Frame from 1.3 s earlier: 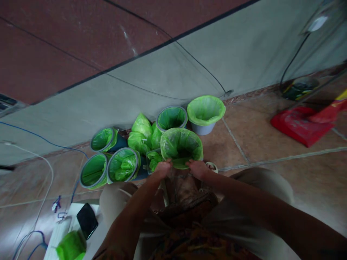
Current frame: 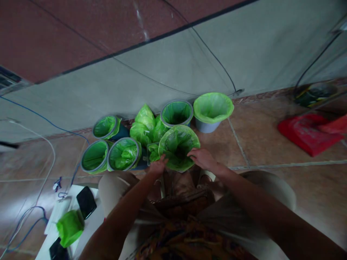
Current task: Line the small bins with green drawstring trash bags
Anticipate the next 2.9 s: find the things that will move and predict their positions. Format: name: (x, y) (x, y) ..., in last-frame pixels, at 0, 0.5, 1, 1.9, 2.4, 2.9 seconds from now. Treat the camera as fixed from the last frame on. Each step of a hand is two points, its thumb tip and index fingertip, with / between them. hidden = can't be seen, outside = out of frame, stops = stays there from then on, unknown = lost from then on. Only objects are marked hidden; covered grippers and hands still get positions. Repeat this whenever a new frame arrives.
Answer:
dark brown bin with green liner: (179, 149) (179, 148) (188, 146) (189, 146) (185, 151) (185, 151)
left hand: (162, 166)/(167, 161) (175, 172)/(177, 173) (171, 161)/(173, 160) (177, 167)/(179, 167) (173, 170)/(176, 163) (179, 174)/(182, 174)
right hand: (191, 158)/(187, 158) (191, 167)/(191, 169) (188, 169)/(186, 167) unknown

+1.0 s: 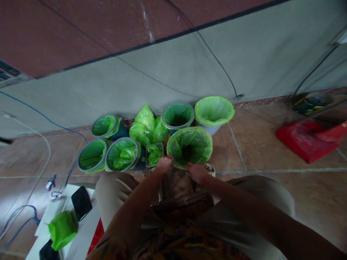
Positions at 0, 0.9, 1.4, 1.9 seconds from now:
left hand: (171, 163)/(172, 162) (176, 170)/(178, 169) (173, 172)/(176, 165) (179, 176)/(181, 177)

